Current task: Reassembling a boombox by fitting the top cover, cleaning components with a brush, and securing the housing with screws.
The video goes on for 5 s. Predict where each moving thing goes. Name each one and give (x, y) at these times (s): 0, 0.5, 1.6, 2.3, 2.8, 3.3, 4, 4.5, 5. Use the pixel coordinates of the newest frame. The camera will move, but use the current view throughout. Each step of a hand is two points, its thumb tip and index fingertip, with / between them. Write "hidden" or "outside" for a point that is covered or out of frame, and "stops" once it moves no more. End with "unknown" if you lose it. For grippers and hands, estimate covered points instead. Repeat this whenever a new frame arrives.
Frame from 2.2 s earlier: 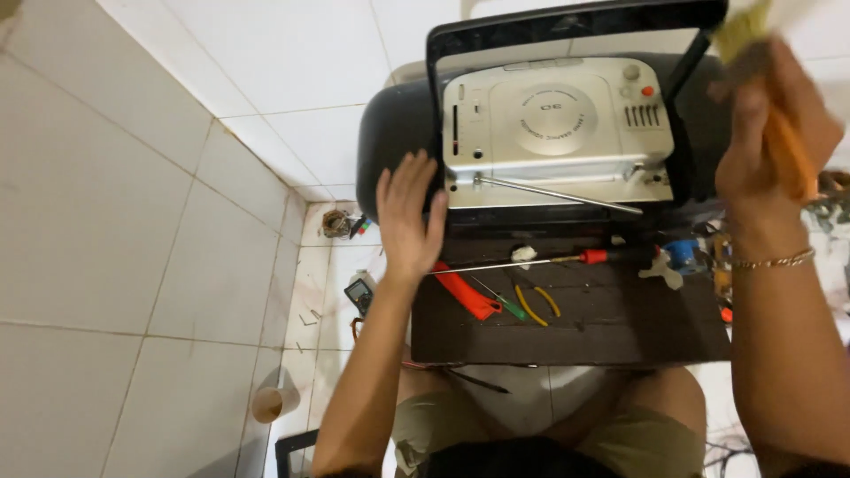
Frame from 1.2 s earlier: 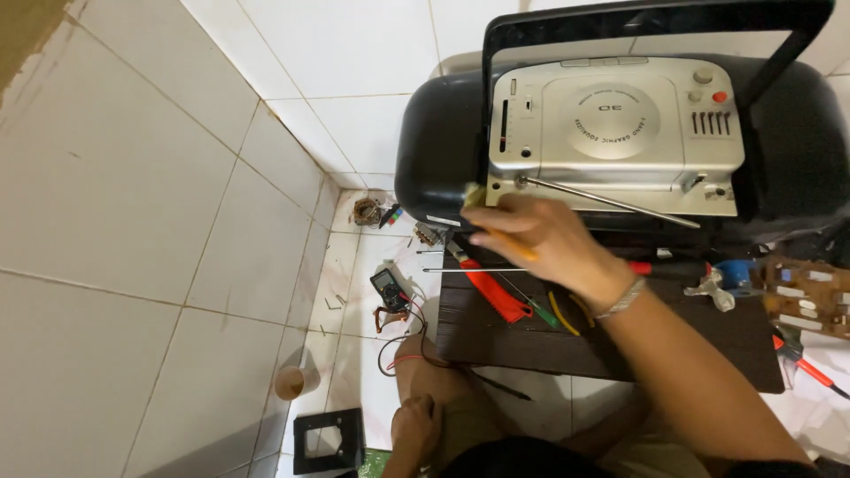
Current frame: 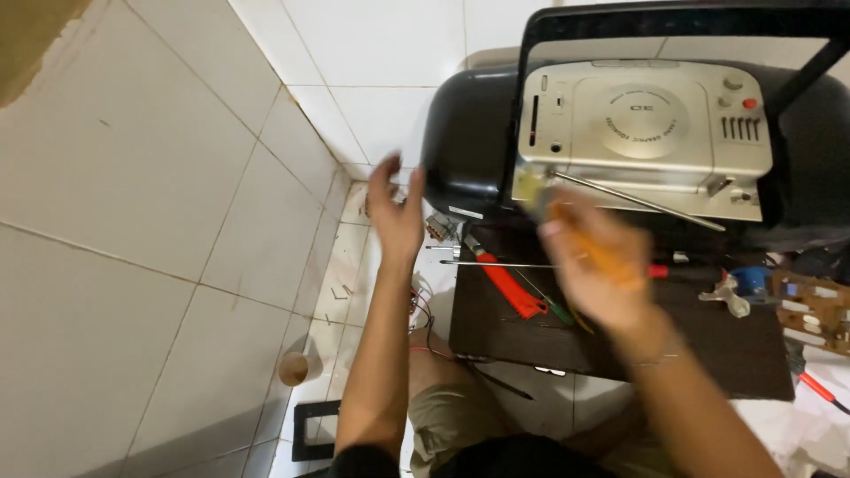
orange-handled paintbrush: (578, 228) (494, 238) (659, 274) (717, 174) (763, 94) (662, 68) (708, 39) (684, 53) (689, 47)
left hand: (419, 171)/(397, 157) (470, 133)/(433, 110) unknown
right hand: (553, 222)/(549, 226) (485, 236)/(482, 208) (661, 269)/(665, 268) unknown

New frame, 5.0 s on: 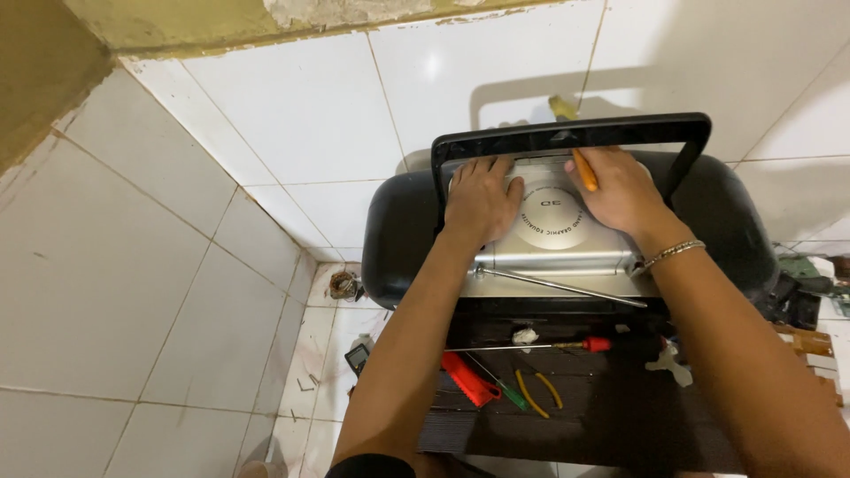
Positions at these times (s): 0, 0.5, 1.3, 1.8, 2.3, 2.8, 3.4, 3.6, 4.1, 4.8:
orange-handled paintbrush: (576, 149) (543, 159) (534, 178) (789, 212) (600, 201) (479, 146) (552, 153) stops
left hand: (523, 178)/(513, 161) (522, 177)/(506, 152) (457, 132)/(475, 126) (473, 276)/(476, 267) (453, 226)/(451, 193) (447, 234)/(452, 196) (454, 196)/(467, 173) (451, 197)/(467, 175) (458, 195)/(466, 168) (455, 192)/(470, 193)
right hand: (571, 168)/(572, 157) (534, 191)/(523, 157) (525, 181)/(521, 181) (791, 200)/(783, 167) (583, 218)/(582, 192) (460, 134)/(473, 151) (550, 114)/(555, 145) (555, 111)/(560, 140) (557, 110)/(559, 142) (563, 108)/(566, 142)

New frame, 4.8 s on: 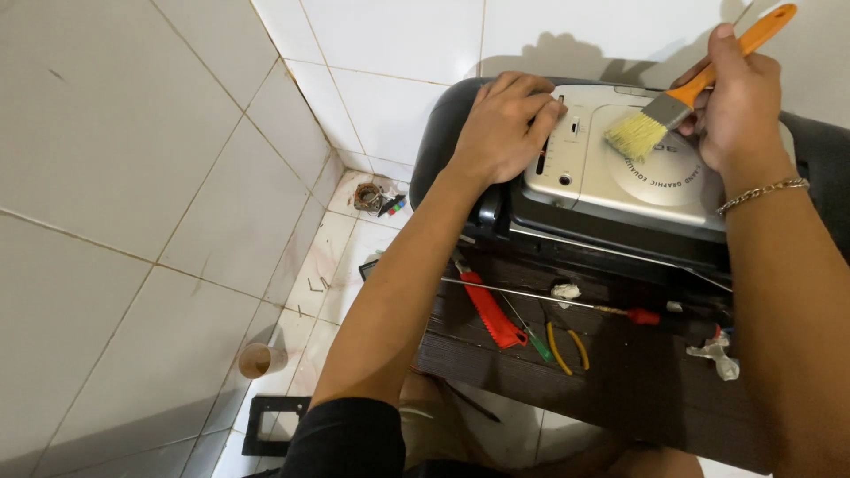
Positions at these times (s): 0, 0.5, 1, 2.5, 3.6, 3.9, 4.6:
orange-handled paintbrush: (688, 90) (729, 56) (570, 99) (689, 79) (700, 59) (749, 78) (825, 53)
left hand: (551, 108)/(562, 115) (547, 95)/(565, 107) (535, 85)/(552, 83) (567, 101)/(567, 98) (570, 103)/(566, 102) (627, 110)/(627, 94) (628, 100)/(627, 85)
right hand: (723, 25)/(707, 73) (717, 13)/(676, 64) (532, 88)/(551, 112) (680, 53)/(658, 71) (669, 75)/(663, 55) (710, 98)/(711, 65) (809, 49)/(808, 45)

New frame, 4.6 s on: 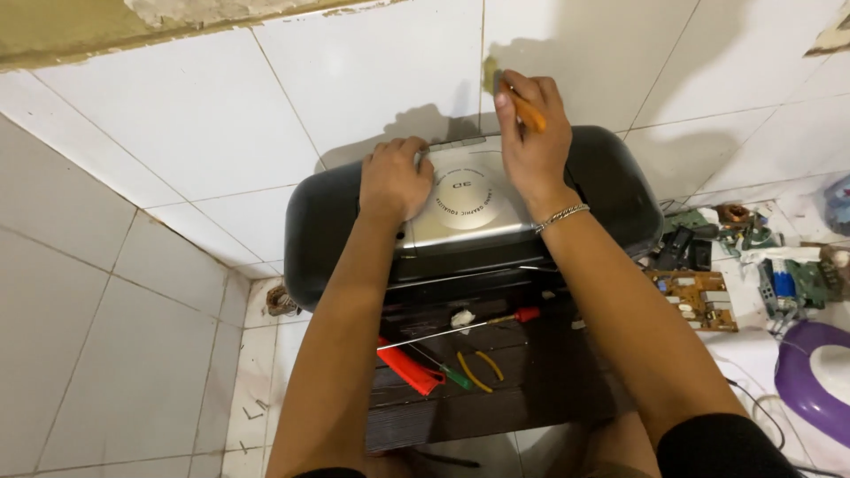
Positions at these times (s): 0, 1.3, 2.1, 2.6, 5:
orange-handled paintbrush: (513, 97) (480, 140) (476, 139) (482, 147) (484, 158)
long screwdriver with red and black handle: (475, 325) (475, 325) (475, 325) (475, 325) (630, 375)
left hand: (424, 158)/(424, 146) (425, 155)/(427, 143) (423, 156)/(430, 153) (428, 156)/(420, 136) (267, 410)/(263, 412)
right hand: (499, 99)/(504, 94) (469, 142)/(470, 136) (459, 145)/(460, 145) (469, 146)/(464, 143) (643, 388)/(647, 388)

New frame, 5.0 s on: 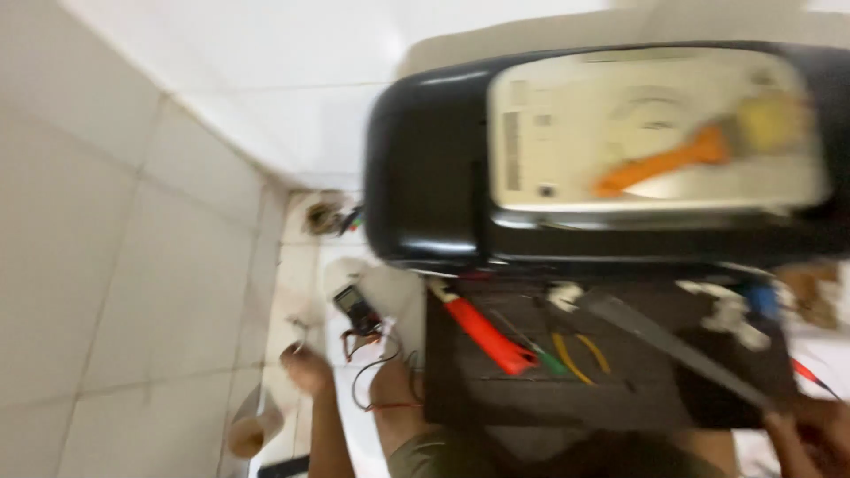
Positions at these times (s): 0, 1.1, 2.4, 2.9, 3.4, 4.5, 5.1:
black and silver boombox: (637, 162) (650, 181) (681, 79) (736, 88) stops
long screwdriver with red and black handle: (744, 392) outside outside outside outside outside outside
small metal screw: hidden hidden hidden hidden hidden (545, 176) (601, 245)
left hand: (299, 344)/(295, 344) (329, 99)/(331, 104) (328, 89)/(339, 77) (315, 142)/(323, 129) (551, 172)/(555, 167) (528, 179)/(541, 175) (503, 205)/(507, 201)
right hand: (771, 418)/(778, 420) outside outside unknown

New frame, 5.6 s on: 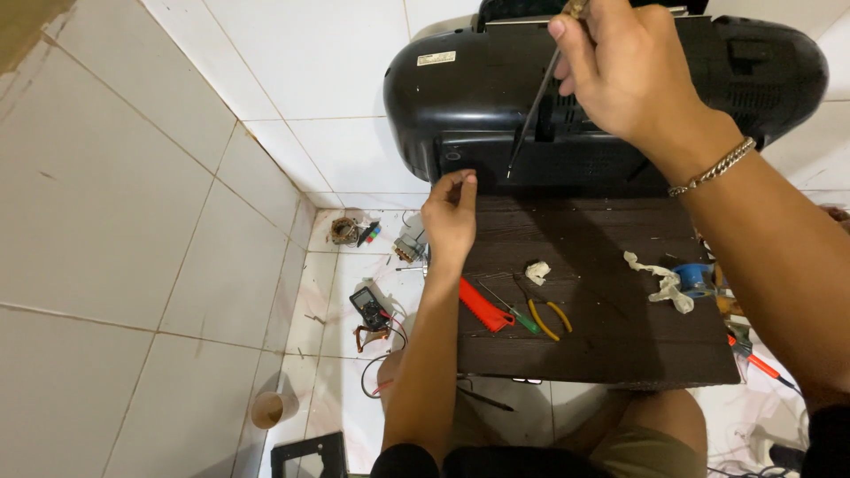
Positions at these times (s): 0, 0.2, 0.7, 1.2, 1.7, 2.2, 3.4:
long screwdriver with red and black handle: (568, 27) (567, 29) (537, 25) (536, 21) (528, 19) (536, 27) (540, 3)
left hand: (470, 178)/(472, 174) (469, 176)/(470, 171) (533, 108)/(531, 101) (530, 98)/(521, 105) (516, 100)/(523, 91) (523, 106)/(528, 85) (529, 107)/(523, 84)
right hand: (561, 22)/(566, 26) (558, 25)/(568, 33) (516, 39)/(544, 40) (516, 26)/(541, 36) (519, 24)/(516, 42) (519, 22)/(528, 51) (509, 32)/(532, 23)

